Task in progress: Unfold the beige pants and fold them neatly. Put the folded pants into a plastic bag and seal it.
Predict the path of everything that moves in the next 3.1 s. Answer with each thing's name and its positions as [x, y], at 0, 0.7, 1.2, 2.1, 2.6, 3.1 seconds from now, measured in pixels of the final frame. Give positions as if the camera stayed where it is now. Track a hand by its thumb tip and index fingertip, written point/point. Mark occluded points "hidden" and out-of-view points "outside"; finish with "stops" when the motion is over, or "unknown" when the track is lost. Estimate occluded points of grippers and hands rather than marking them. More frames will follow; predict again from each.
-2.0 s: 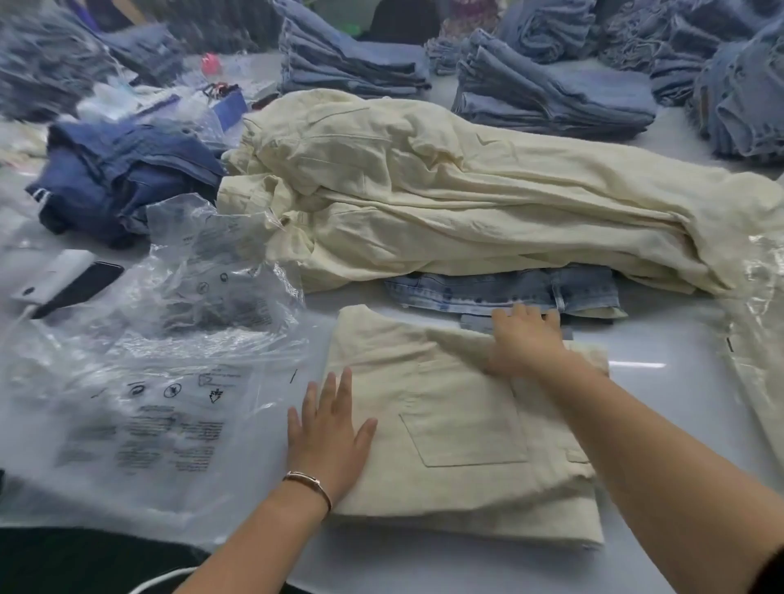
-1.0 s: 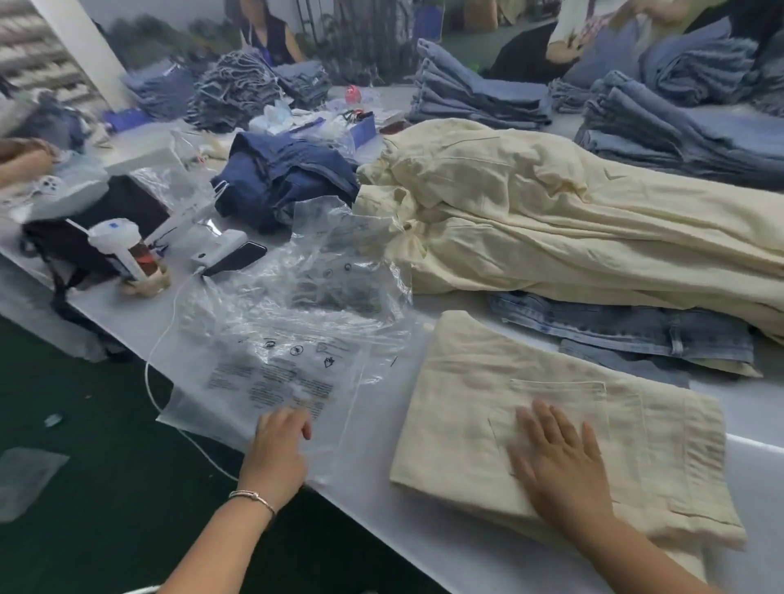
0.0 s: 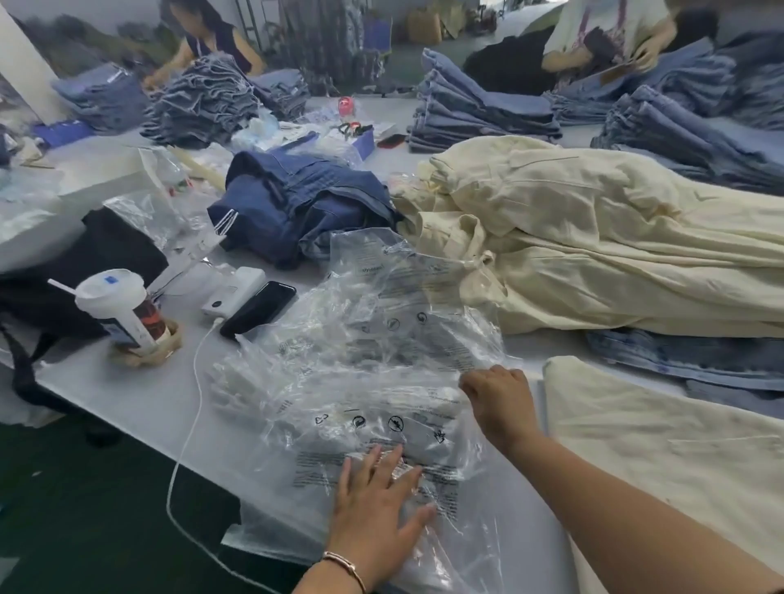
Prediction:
beige pants: [680, 472] [680, 472] [687, 509] [712, 547] [755, 435] [721, 537]
clear plastic bag: [374, 465] [429, 433] [466, 407] [412, 417] [408, 450] [435, 450]
left hand: [436, 500]/[422, 452] [497, 436]/[497, 453] [620, 495]/[584, 486] [564, 485]/[537, 490] [555, 469]/[559, 482] [525, 401]/[543, 398]
right hand: [472, 384]/[463, 390] [627, 437]/[646, 378] [688, 466]/[660, 386] outside/[697, 504] outside [778, 565]/[712, 482]

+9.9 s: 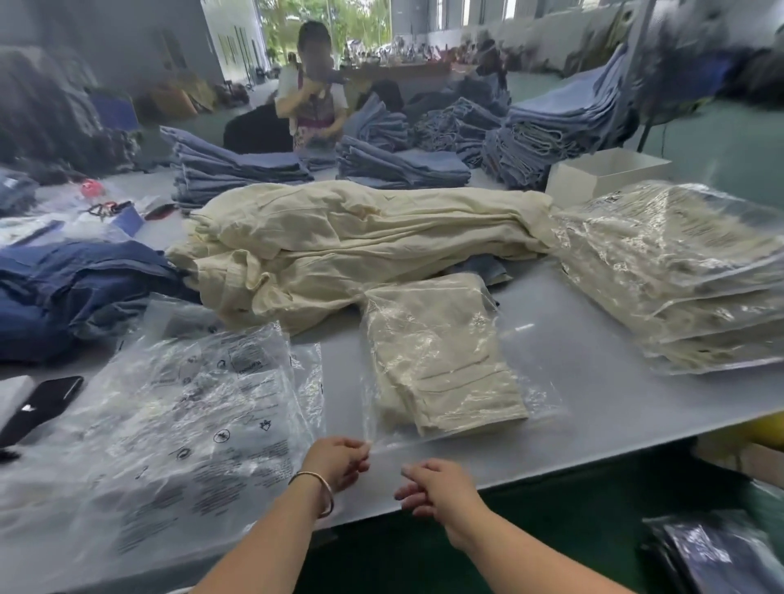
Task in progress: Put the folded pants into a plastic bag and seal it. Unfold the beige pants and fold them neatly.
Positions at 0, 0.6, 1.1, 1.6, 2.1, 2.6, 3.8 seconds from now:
beige pants: [439, 355] [439, 355] [439, 355] [441, 364] [521, 309] [723, 128] [666, 185]
clear plastic bag: [447, 365] [427, 366] [432, 362] [458, 348] [560, 281] [755, 103] [666, 185]
left hand: [370, 451]/[368, 451] [366, 447]/[368, 450] [345, 446]/[345, 450] [395, 376]/[379, 407] [521, 319]/[511, 309] [710, 147]/[706, 149] [465, 270]/[474, 273]
right hand: [406, 470]/[404, 477] [391, 446]/[383, 454] [553, 423]/[552, 428] [494, 349]/[517, 364] [558, 295]/[550, 287] outside [503, 253]/[492, 240]

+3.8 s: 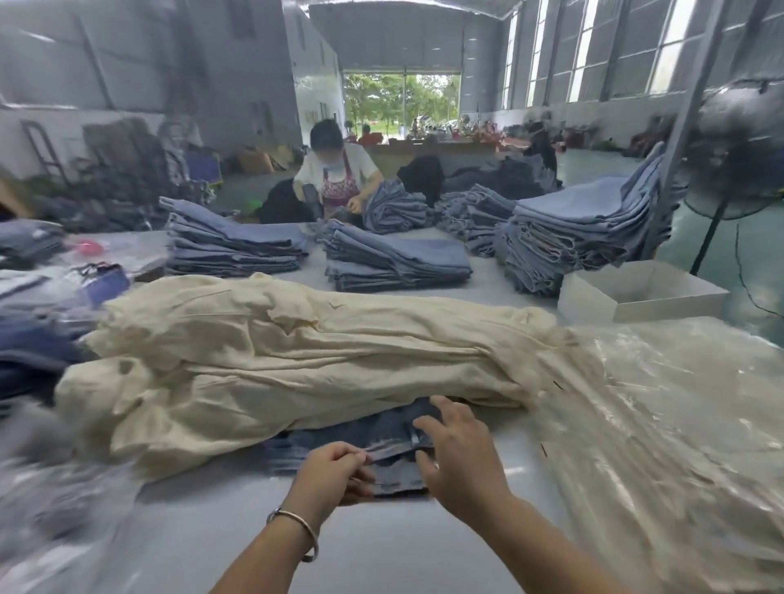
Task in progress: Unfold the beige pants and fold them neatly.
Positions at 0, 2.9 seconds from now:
beige pants: [306, 337] [237, 532]
left hand: [360, 456]/[370, 465] outside
right hand: [416, 444]/[410, 413] [410, 548]/[417, 554]

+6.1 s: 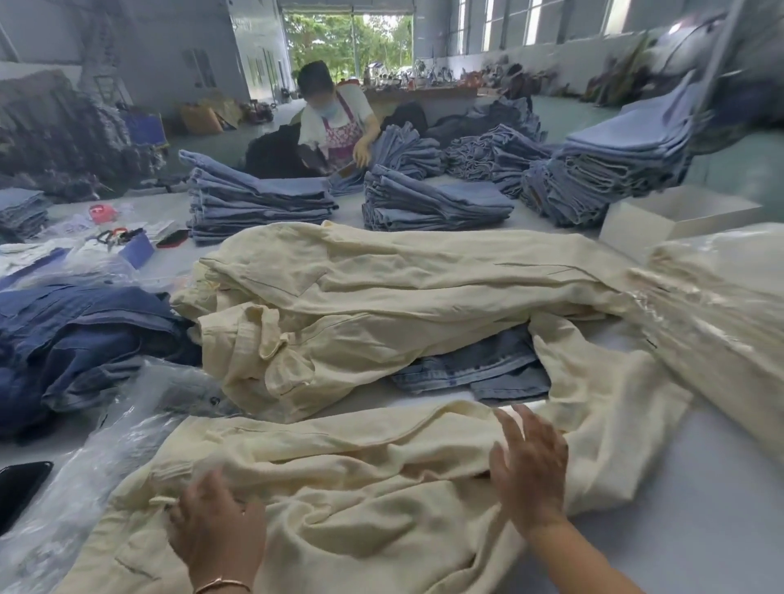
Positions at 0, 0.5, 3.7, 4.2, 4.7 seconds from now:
beige pants: [386, 490] [440, 467] [476, 430] [481, 354] [501, 363]
left hand: [251, 494]/[227, 472] [539, 502]/[521, 497] unknown
right hand: [499, 444]/[495, 419] [634, 427]/[606, 401] [579, 360]/[574, 361] [654, 307]/[648, 316] [704, 266]/[694, 274]

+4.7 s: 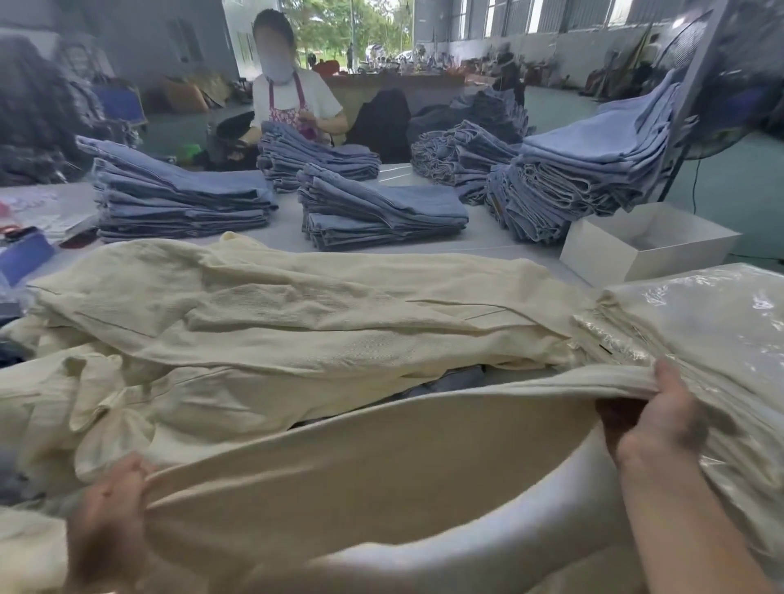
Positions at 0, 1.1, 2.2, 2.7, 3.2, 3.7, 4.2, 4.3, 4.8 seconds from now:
beige pants: [343, 484] outside outside [75, 593] outside outside outside outside outside
left hand: [140, 464]/[167, 461] outside outside/[32, 497] outside outside outside outside outside [95, 591]/[107, 535]
right hand: [645, 348]/[633, 354] [399, 526]/[405, 472] [192, 547]/[166, 536] [143, 436]/[182, 443] outside outside outside outside outside

